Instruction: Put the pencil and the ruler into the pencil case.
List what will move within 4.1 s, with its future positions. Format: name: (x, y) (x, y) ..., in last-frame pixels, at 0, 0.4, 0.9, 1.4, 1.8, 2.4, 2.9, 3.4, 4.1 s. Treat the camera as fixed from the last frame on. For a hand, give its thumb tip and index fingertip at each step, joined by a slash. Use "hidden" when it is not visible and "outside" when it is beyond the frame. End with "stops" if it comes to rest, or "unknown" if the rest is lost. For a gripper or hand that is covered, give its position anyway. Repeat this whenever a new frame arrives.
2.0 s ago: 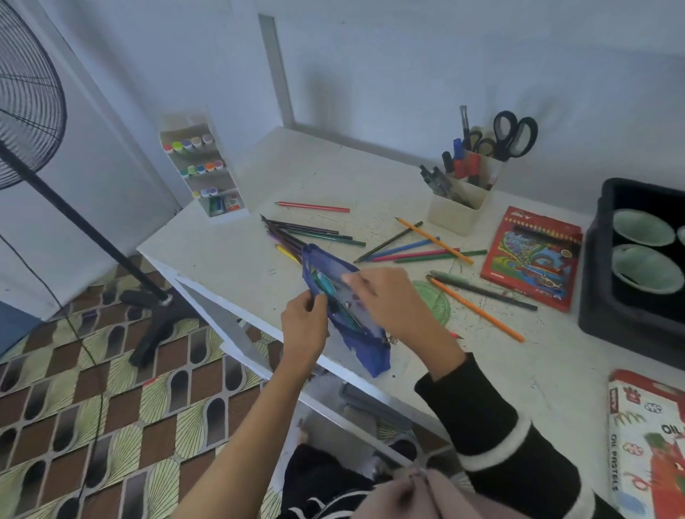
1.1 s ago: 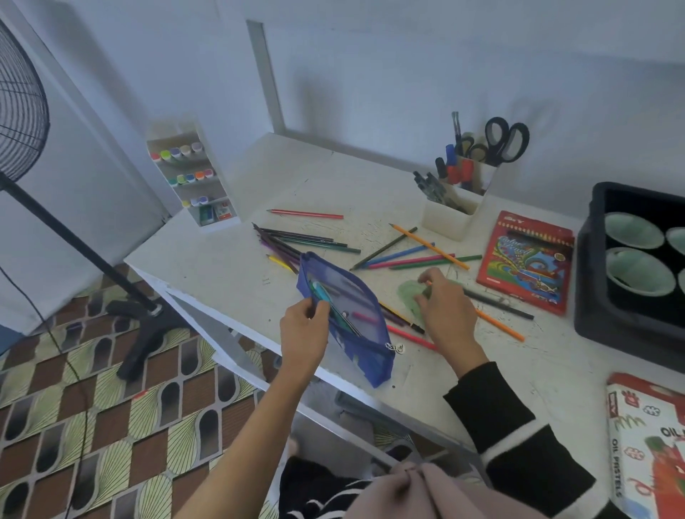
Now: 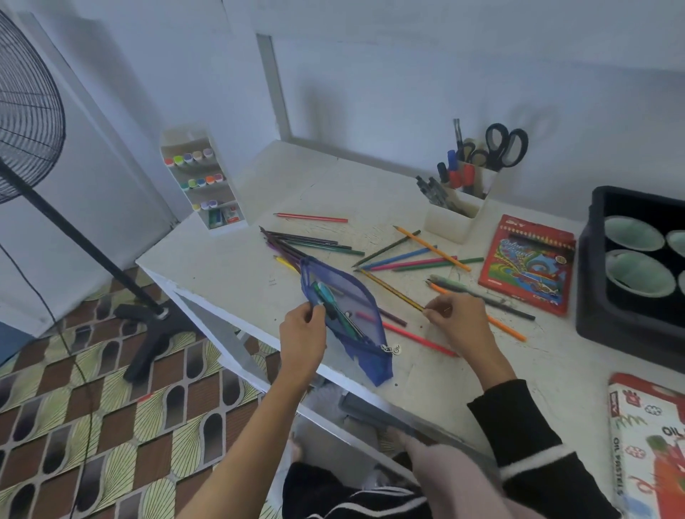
blue mesh pencil case: (347, 319) (350, 316) (350, 316) (348, 318) (348, 317) (351, 315) (368, 312) (373, 311) (399, 294)
yellow and black striped pencil: (394, 291) (376, 289) (342, 310) (342, 310) (342, 310) hidden hidden hidden hidden
green and white mechanical pencil: (462, 289) (462, 289) (462, 289) (465, 277) (379, 257) (341, 307) hidden hidden hidden
left hand: (315, 305)/(316, 327) (321, 302)/(321, 322) (321, 304)/(320, 322) (318, 304)/(319, 325) (320, 305)/(318, 324) (330, 303)/(320, 321) (447, 332)/(441, 321) (457, 332)/(458, 326) (314, 271)/(312, 278)
right hand: (426, 310)/(425, 309) (413, 305)/(414, 304) (456, 282)/(451, 279) (475, 285)/(481, 287) (372, 268)/(374, 263) (369, 356)/(386, 320) (430, 342)/(445, 306) (444, 346)/(449, 335) (459, 287)/(470, 284)

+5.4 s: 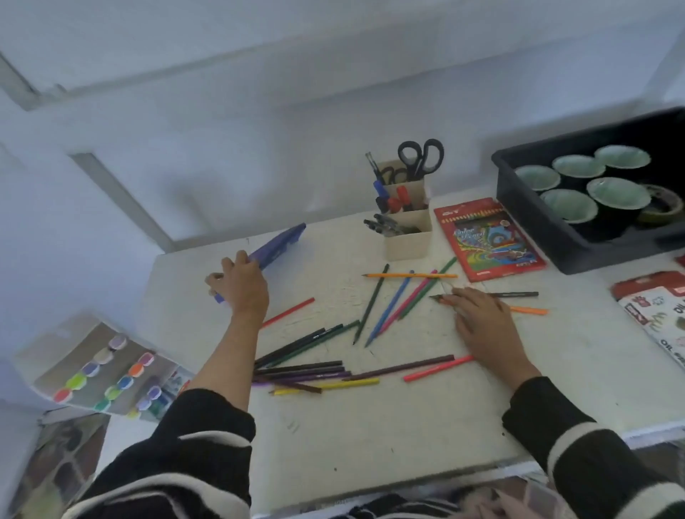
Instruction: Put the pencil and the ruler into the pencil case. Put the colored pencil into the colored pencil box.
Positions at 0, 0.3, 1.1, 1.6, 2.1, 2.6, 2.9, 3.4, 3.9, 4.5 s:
blue mesh pencil case: (265, 255) (268, 269) stops
red colored pencil box: (488, 239) (488, 239) (492, 233) (476, 240) (482, 224) (493, 278) (445, 320) (319, 405) (222, 476) (241, 445)
brown colored pencil: (291, 384) (291, 384) (291, 384) (291, 384) (291, 384) (291, 384) (291, 384) (276, 385) (261, 386) (294, 365)
left hand: (246, 279)/(248, 271) (267, 297)/(266, 287) (507, 244)/(477, 225) (526, 235)/(457, 218) (539, 215)/(460, 201) (548, 294)/(474, 229) (486, 354)/(428, 268) (346, 476)/(296, 370) outside/(209, 431) (250, 510)/(248, 411)
right hand: (459, 317)/(446, 297) (458, 317)/(445, 297) (575, 212)/(563, 207) (585, 215)/(563, 216) (583, 212)/(563, 216) (575, 209)/(563, 211) (497, 232)/(486, 234) (346, 374)/(343, 353) (296, 383)/(290, 370) (336, 367)/(329, 363)

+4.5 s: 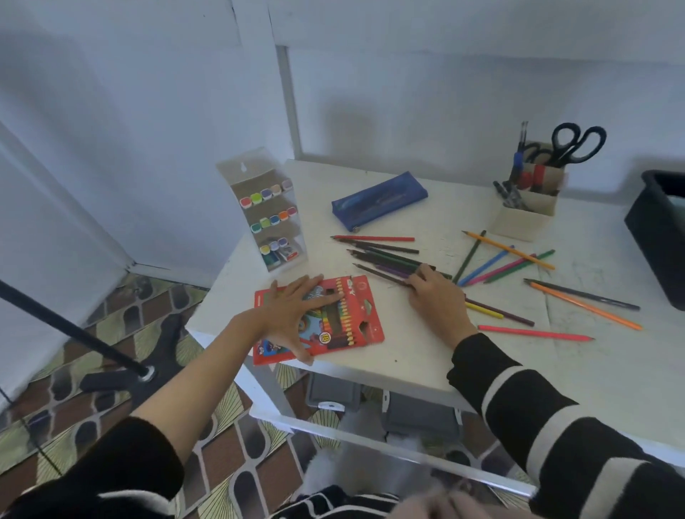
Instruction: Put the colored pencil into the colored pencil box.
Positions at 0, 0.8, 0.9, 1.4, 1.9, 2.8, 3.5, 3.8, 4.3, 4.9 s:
brown colored pencil: (383, 276) (395, 306) (397, 306) (370, 328) hidden hidden hidden hidden hidden hidden
yellow colored pencil: (482, 310) (482, 310) (482, 310) (482, 310) (482, 310) (402, 294) (357, 338) hidden hidden hidden
maroon colored pencil: (497, 310) (497, 310) (497, 310) (497, 310) (497, 310) (497, 310) (497, 310) (497, 310) (463, 294) (411, 296)
left hand: (316, 360)/(339, 290) (314, 342)/(290, 283) (313, 341)/(289, 282) (311, 344)/(292, 281) stops
right hand: (416, 294)/(412, 288) (405, 296)/(404, 290) (409, 297)/(422, 284) (373, 335)/(369, 328) (406, 302)/(401, 296) (448, 253)/(448, 243) (368, 330)/(368, 326) (415, 298)/(415, 294) (468, 299)/(457, 290) (442, 281)/(426, 284)

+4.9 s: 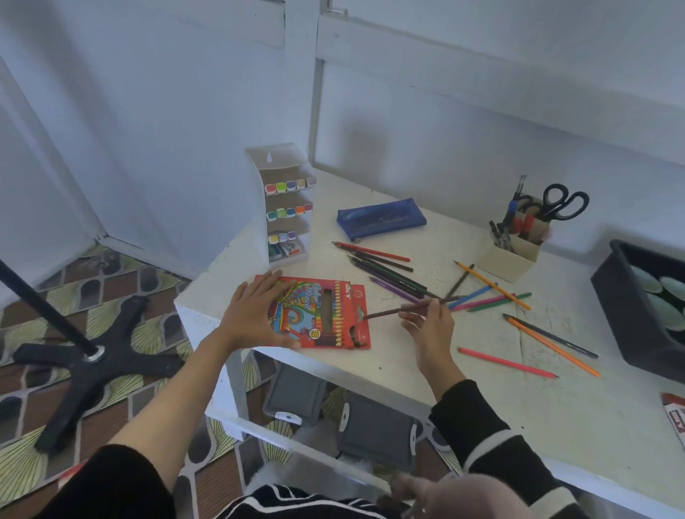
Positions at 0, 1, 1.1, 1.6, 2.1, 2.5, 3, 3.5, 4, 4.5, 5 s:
red colored pencil box: (317, 312) (317, 313) (317, 313) (327, 316) (333, 315) (315, 311) (325, 313) stops
maroon colored pencil: (407, 308) (360, 327) hidden hidden hidden hidden hidden hidden hidden hidden hidden
bright pink-red colored pencil: (508, 363) (508, 363) (508, 363) (504, 361) (446, 321) (425, 294) (413, 319) (415, 320) hidden hidden hidden
purple colored pencil: (401, 293) (401, 293) (401, 293) (401, 293) (401, 293) (401, 293) (401, 293) (401, 293) (396, 291) (420, 292) (392, 291)
left hand: (302, 337)/(293, 279) (302, 335)/(294, 278) (302, 337)/(294, 278) (309, 346)/(303, 284) (318, 346)/(308, 283) (305, 342)/(267, 280) (314, 341)/(272, 283) (318, 339)/(276, 284) stops
right hand: (435, 300)/(419, 300) (362, 327)/(362, 324) (383, 326)/(383, 322) (525, 372)/(524, 357) (461, 336)/(456, 328) (423, 317)/(419, 307) (375, 333)/(370, 321) (376, 329)/(375, 325) (404, 296)/(405, 293) (432, 279)/(423, 283) (419, 284)/(414, 281)

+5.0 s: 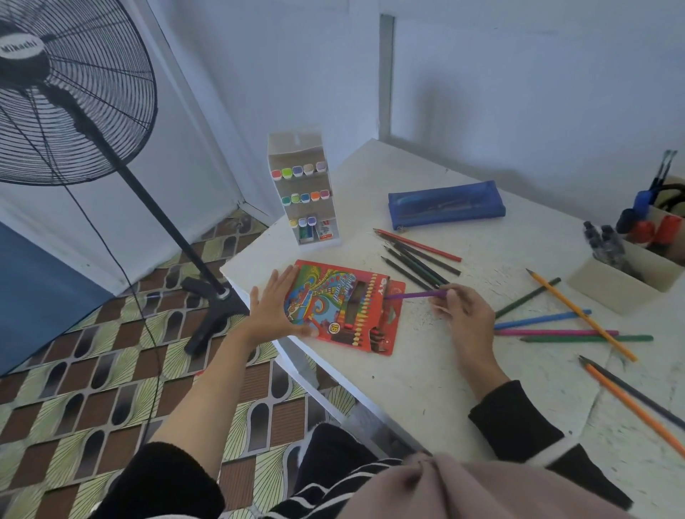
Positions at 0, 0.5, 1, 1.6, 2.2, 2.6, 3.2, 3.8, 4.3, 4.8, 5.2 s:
purple colored pencil: (412, 295) (385, 307) hidden hidden hidden hidden hidden hidden hidden hidden hidden
black colored pencil: (415, 280) (415, 280) (415, 280) (407, 272) (421, 296) (423, 304) (385, 324) hidden hidden hidden hidden
dark green colored pencil: hidden (430, 275) (430, 275) (430, 275) (430, 275) (430, 275) (430, 275) (399, 250) (434, 283) (449, 312) (414, 312)
right hand: (449, 293)/(442, 288) (378, 325)/(380, 311) (386, 326)/(394, 317) (408, 275)/(410, 269) (424, 280)/(441, 252) (457, 286)/(442, 288) (377, 329)/(377, 324) (390, 251)/(395, 252) (423, 230)/(424, 225) (500, 293)/(500, 291) (440, 319)/(437, 312)

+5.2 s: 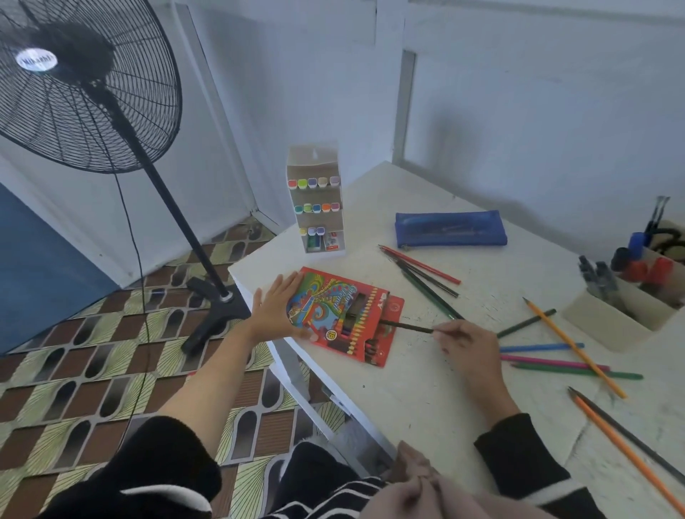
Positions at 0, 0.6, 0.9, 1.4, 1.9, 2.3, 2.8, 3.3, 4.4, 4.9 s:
dark green colored pencil: (410, 326) (389, 327) hidden hidden hidden hidden hidden hidden hidden hidden
teal green colored pencil: (433, 297) (433, 297) (421, 289) (422, 296) (450, 308) (425, 320) (391, 321) (384, 327) hidden hidden
black colored pencil: (429, 291) (429, 291) (429, 291) (429, 291) (429, 291) (429, 291) (429, 291) (429, 291) (399, 267) (435, 283)
right hand: (434, 336)/(432, 329) (393, 333)/(384, 325) (430, 304)/(430, 292) (436, 301)/(439, 297) (465, 289)/(463, 291) (446, 314)/(457, 308) (409, 325)/(409, 317) (377, 335)/(380, 323) (414, 274)/(417, 273) (442, 281)/(446, 263)

